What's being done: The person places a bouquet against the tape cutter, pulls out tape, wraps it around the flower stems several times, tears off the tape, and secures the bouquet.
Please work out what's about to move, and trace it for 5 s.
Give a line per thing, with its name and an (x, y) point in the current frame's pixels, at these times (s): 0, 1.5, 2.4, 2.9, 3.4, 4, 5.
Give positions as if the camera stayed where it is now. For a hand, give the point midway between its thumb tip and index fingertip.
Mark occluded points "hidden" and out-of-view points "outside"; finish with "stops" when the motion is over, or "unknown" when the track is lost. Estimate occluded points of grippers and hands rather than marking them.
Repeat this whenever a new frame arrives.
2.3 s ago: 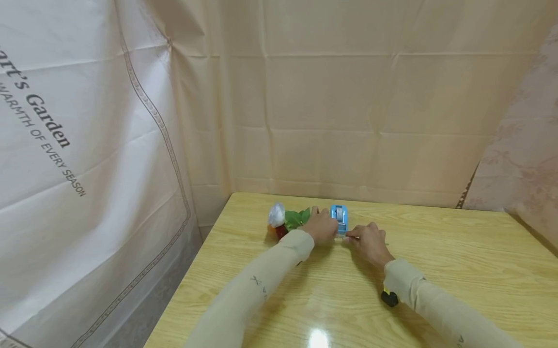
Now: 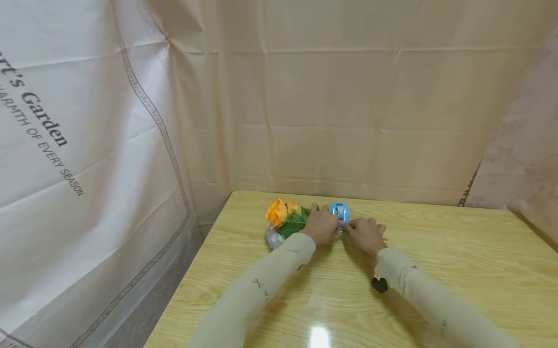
right hand: (346, 231) (345, 230) (344, 233) (345, 235) (346, 238) (345, 238) (344, 243)

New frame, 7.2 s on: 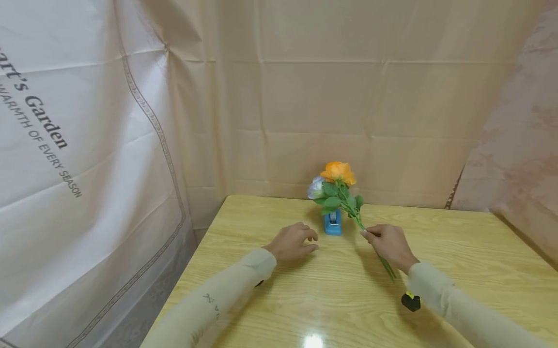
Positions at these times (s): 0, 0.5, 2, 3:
bouquet of artificial flowers: (341, 196) (359, 197) (404, 204) (423, 214)
left hand: (319, 245) (330, 247) (359, 259) (371, 265)
right hand: (363, 233) (378, 234) (418, 241) (437, 251)

